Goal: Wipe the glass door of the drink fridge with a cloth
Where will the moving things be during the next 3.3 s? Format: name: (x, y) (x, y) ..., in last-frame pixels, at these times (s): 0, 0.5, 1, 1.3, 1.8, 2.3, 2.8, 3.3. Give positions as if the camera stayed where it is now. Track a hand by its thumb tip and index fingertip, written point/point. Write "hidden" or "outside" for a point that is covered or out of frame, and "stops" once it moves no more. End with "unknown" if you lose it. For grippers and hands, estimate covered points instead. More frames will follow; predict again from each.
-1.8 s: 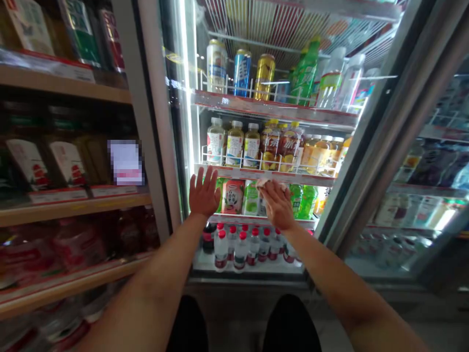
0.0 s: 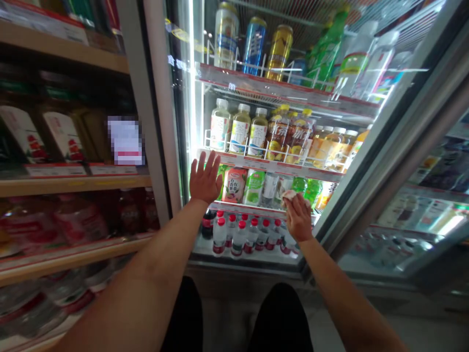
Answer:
small pale cloth: (290, 197) (320, 198) (329, 187) (327, 190) (313, 155) (259, 153) (221, 146) (216, 159)
right hand: (288, 209)/(283, 197) (305, 211)/(314, 197) (306, 195)/(329, 180) (317, 205)/(320, 191) (309, 171)/(310, 152) (268, 167)/(253, 153) (227, 168)/(213, 149) (226, 175)/(213, 154)

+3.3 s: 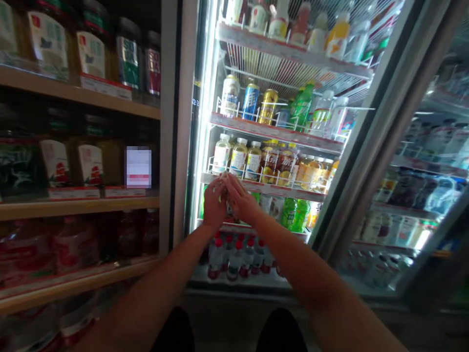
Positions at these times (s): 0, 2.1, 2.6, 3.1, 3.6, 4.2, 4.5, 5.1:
small pale cloth: (223, 184) hidden hidden (250, 110) (259, 120) (282, 153) (268, 127) (257, 162)
right hand: (230, 197)/(221, 180) (282, 191)/(285, 175) stops

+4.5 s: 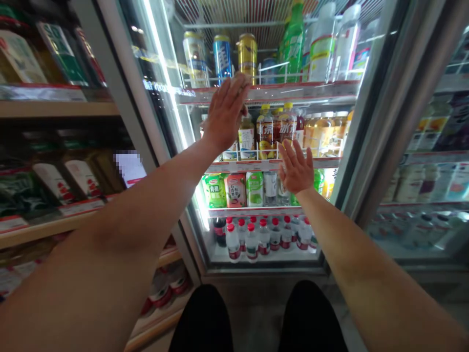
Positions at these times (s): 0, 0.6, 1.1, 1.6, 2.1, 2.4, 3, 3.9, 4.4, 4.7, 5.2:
small pale cloth: (240, 86) (240, 136) (221, 132) (214, 149) (212, 155) (230, 194) (226, 186) (235, 160) (208, 110) (220, 113) (224, 96)
left hand: (240, 113)/(252, 88) (230, 147)/(248, 139) (217, 151)/(232, 137) (209, 165)/(221, 152) (208, 173)/(216, 162) (220, 198)/(237, 196) (219, 198)/(236, 195) (226, 173)/(243, 166) (210, 134)/(219, 115) (220, 132)/(231, 115) (224, 120)/(235, 103)

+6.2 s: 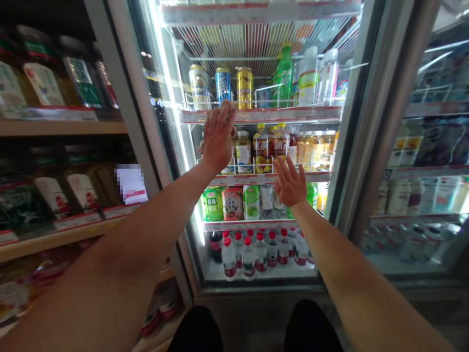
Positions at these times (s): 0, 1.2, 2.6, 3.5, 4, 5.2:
small pale cloth: (229, 111) (235, 107) (241, 130) (254, 144) (253, 144) (278, 142)
left hand: (226, 133)/(235, 112) (232, 127)/(241, 109) (237, 149)/(249, 133) (254, 154)/(262, 140) (249, 149)/(256, 143) (241, 177)/(246, 159)
right hand: (276, 178)/(274, 161) (276, 179)/(274, 162) (276, 179)/(273, 162) (260, 160)/(252, 139) (258, 158)/(249, 133) (278, 160)/(270, 140)

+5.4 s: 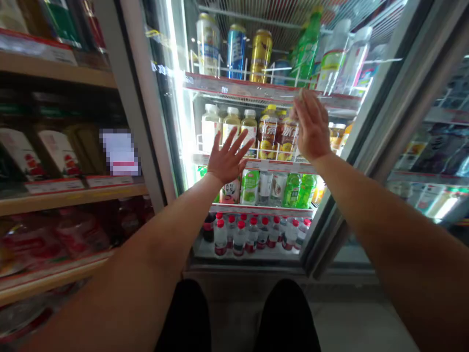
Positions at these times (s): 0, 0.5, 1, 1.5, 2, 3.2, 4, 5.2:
small pale cloth: (300, 104) (277, 109) (300, 104) (310, 109) (302, 115) (295, 85) (299, 100) (293, 127)
right hand: (300, 119)/(292, 100) (278, 126)/(269, 111) (296, 116)/(295, 97) (301, 117)/(307, 96) (296, 123)/(296, 107) (286, 100)/(280, 85) (296, 113)/(285, 100) (294, 136)/(285, 116)

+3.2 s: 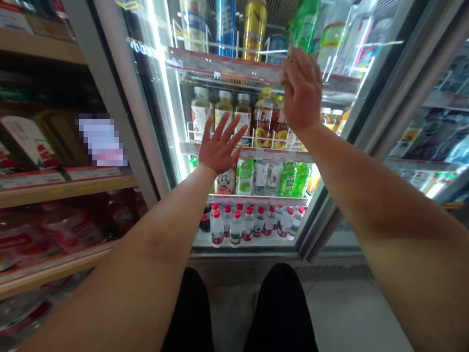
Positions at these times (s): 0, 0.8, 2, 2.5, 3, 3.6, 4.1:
small pale cloth: (292, 63) (296, 80) (289, 111) (292, 105) (292, 99) (318, 87) (313, 96)
right hand: (282, 80)/(276, 63) (292, 95)/(281, 81) (290, 121)/(281, 99) (290, 116)/(281, 94) (292, 110)/(283, 86) (310, 97)/(308, 72) (305, 108)/(302, 82)

